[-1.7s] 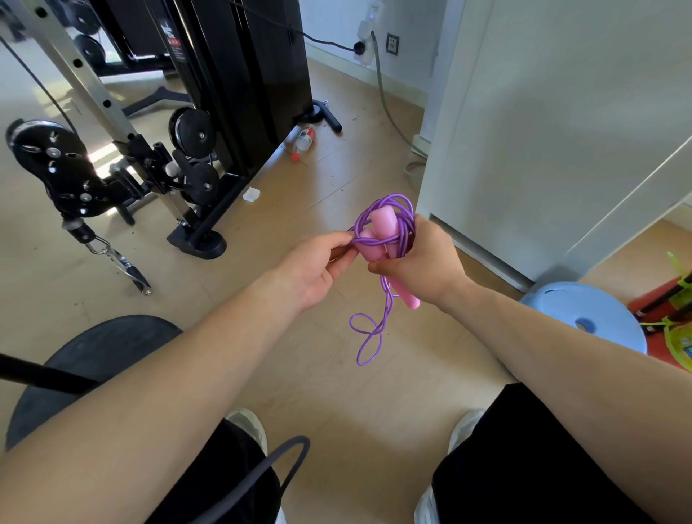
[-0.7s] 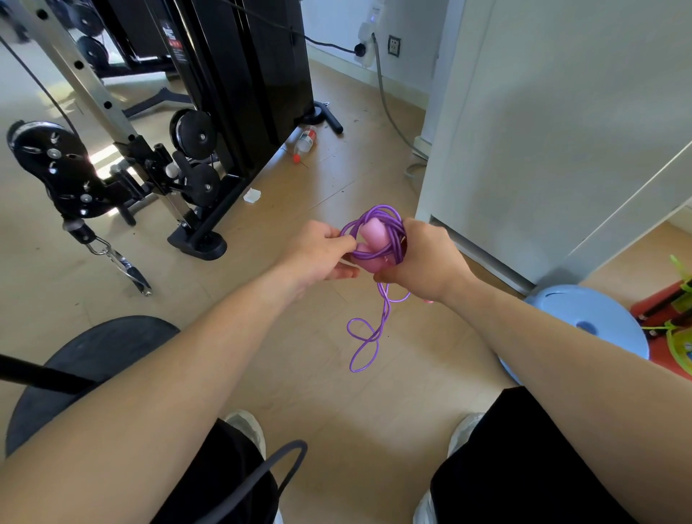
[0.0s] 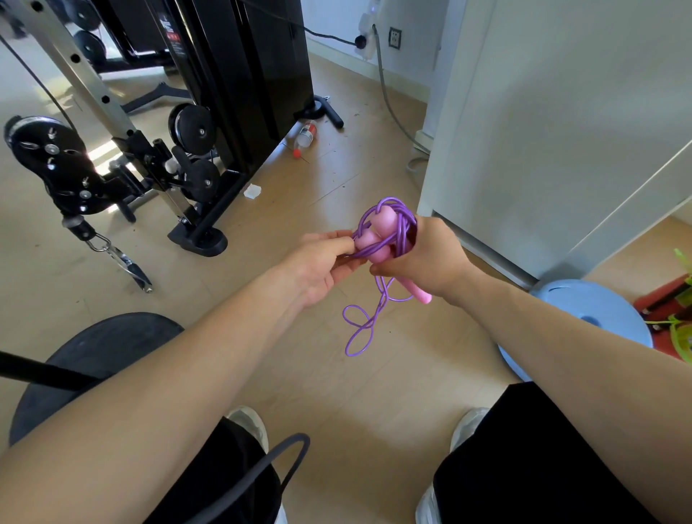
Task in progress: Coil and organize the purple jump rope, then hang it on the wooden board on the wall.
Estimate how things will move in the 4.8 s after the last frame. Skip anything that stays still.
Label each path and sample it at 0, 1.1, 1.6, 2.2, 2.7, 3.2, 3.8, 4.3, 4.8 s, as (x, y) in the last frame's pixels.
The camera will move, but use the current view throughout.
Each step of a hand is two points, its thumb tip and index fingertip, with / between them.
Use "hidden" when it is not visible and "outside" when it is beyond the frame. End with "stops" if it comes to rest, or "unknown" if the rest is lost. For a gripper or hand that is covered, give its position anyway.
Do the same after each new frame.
purple jump rope with pink handles: (383, 241) (369, 266) (354, 275) (343, 274) (322, 264) (294, 253) (326, 268) (341, 263) (321, 266)
left hand: (356, 248)/(360, 238) (376, 229)/(354, 237) (365, 251)/(345, 252) (352, 249)/(330, 253) (327, 236)/(307, 244) (309, 232)/(285, 239) (339, 245)/(316, 248) (356, 235)/(333, 239) (335, 243)/(312, 247)
right hand: (373, 273)/(390, 252) (363, 285)/(391, 259) (397, 218)/(408, 251) (391, 230)/(377, 244) (377, 249)/(363, 246) (391, 234)/(389, 240) (394, 256)/(410, 203) (367, 256)/(364, 267) (391, 260)/(419, 285)

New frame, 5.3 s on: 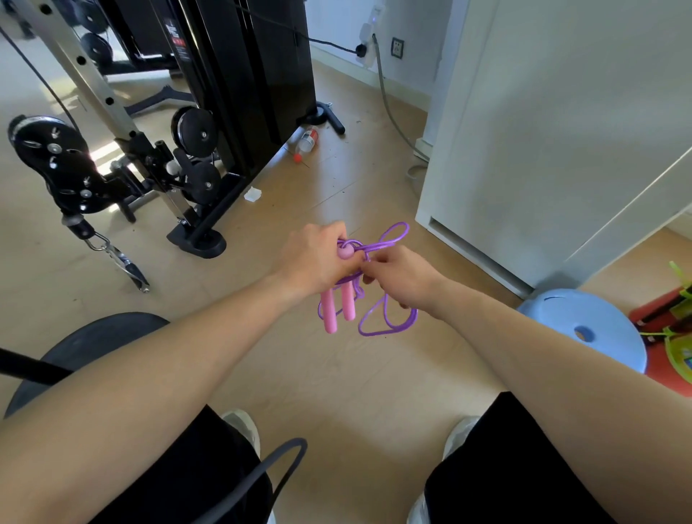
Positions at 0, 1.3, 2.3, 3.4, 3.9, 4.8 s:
purple jump rope with pink handles: (346, 277) (343, 277) (334, 287) (344, 281) (363, 306) (342, 288)
left hand: (362, 253)/(336, 252) (355, 245)/(338, 248) (356, 268)/(337, 259) (349, 244)/(327, 252) (363, 267)/(347, 273) (330, 244)/(320, 258)
right hand: (368, 263)/(372, 286) (363, 278)/(358, 286) (364, 268)/(350, 231) (368, 246)/(389, 272) (389, 241)/(415, 263) (353, 262)/(383, 285)

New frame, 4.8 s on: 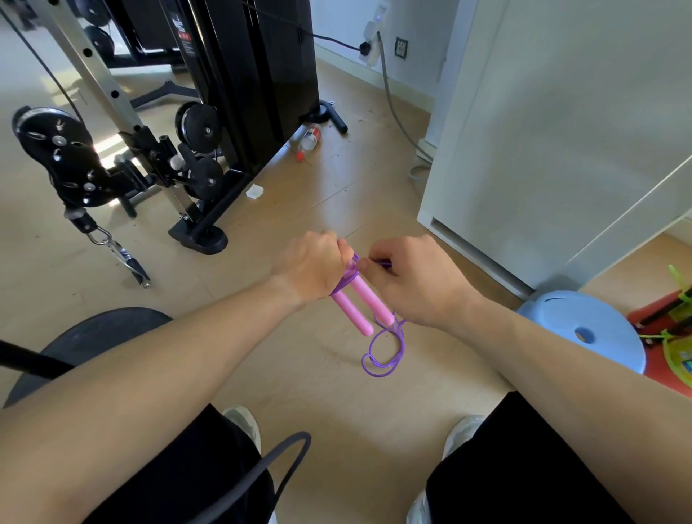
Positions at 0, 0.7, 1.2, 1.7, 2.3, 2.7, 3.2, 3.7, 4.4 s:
purple jump rope with pink handles: (350, 285) (368, 243) (344, 245) (373, 268) (357, 228) (347, 248) (369, 273) (368, 249) (358, 265)
left hand: (337, 241)/(327, 255) (336, 202)/(345, 232) (320, 198)/(313, 221) (356, 220)/(349, 238) (318, 192)/(318, 219) (323, 201)/(317, 223) (363, 219)/(351, 244) (341, 203)/(333, 237) (342, 212)/(333, 241)
right hand: (362, 259)/(393, 282) (406, 246)/(413, 271) (354, 297)/(377, 305) (398, 249)/(400, 245) (392, 249)/(394, 278) (345, 295)/(363, 300) (379, 265)/(397, 258) (388, 253)/(403, 279) (384, 254)/(391, 258)

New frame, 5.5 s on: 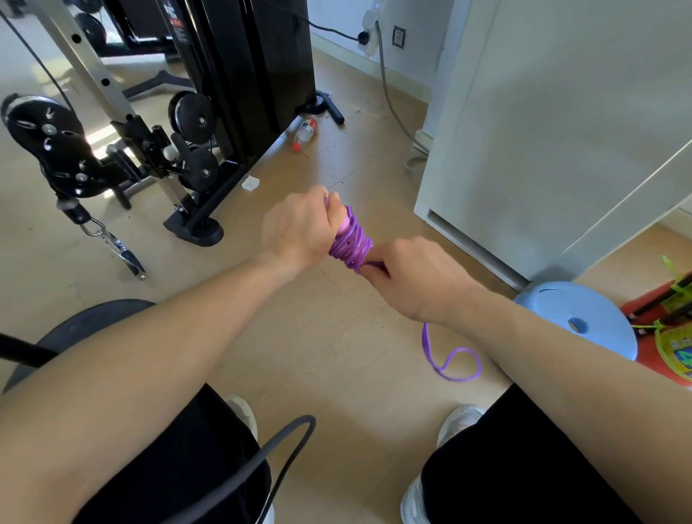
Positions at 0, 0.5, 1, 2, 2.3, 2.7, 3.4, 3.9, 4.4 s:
purple jump rope with pink handles: (350, 242) (362, 252) (348, 215) (355, 253) (366, 252) (370, 264) (359, 276) (360, 272) (357, 262)
left hand: (329, 189)/(318, 212) (340, 195)/(325, 226) (299, 176)/(306, 214) (325, 198)/(320, 223) (335, 211)/(352, 219) (405, 295)/(374, 266) (391, 261)/(357, 279) (389, 236)/(372, 269) (381, 220)/(364, 259)
right hand: (362, 264)/(380, 282) (383, 234)/(394, 250) (364, 251)/(362, 284) (377, 250)/(382, 268) (391, 245)/(398, 262) (380, 250)/(383, 260) (395, 231)/(402, 238) (399, 232)/(390, 231) (390, 239)/(380, 230)

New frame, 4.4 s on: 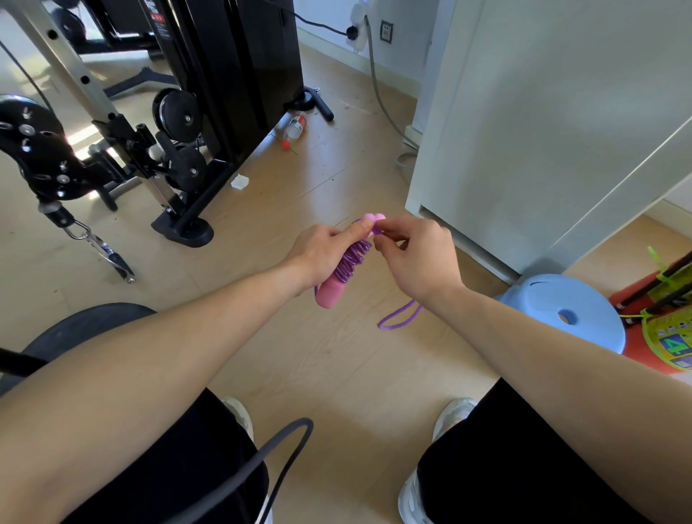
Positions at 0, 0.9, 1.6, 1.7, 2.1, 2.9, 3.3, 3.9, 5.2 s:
purple jump rope with pink handles: (349, 260) (346, 258) (369, 240) (366, 240) (368, 237) (348, 240) (362, 245) (374, 254) (386, 251)
left hand: (372, 217)/(356, 257) (358, 221)/(368, 244) (337, 259)/(362, 218) (356, 261)/(369, 214) (389, 243)/(367, 226) (370, 205)/(353, 216) (360, 198)/(344, 197) (363, 210)/(355, 220) (370, 223)/(368, 227)
right hand: (382, 236)/(371, 227) (332, 283)/(366, 253) (378, 230)/(412, 257) (381, 225)/(408, 261) (388, 229)/(386, 259) (362, 243)/(368, 259) (396, 202)/(385, 211) (388, 171)/(384, 222) (393, 194)/(396, 204)

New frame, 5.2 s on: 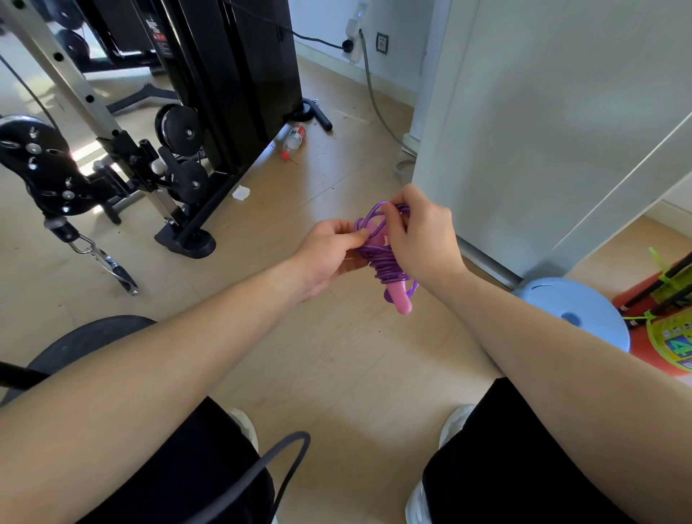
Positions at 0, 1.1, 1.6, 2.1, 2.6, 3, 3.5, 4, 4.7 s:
purple jump rope with pink handles: (386, 259) (371, 257) (379, 257) (375, 257) (373, 266) (386, 277) (382, 283) (359, 245) (343, 229)
left hand: (369, 232)/(367, 236) (355, 227)/(360, 229) (345, 225)/(354, 234) (340, 213)/(347, 218) (379, 224)/(370, 228) (386, 240)/(377, 240) (375, 237)/(370, 256) (342, 209)/(345, 227) (316, 192)/(323, 208)
right hand: (391, 204)/(395, 212) (389, 213)/(378, 222) (383, 215)/(379, 221) (377, 218)/(380, 225) (374, 228)/(372, 234) (395, 223)/(386, 219) (386, 233)/(380, 220) (399, 229)/(385, 229) (401, 262)/(373, 267)

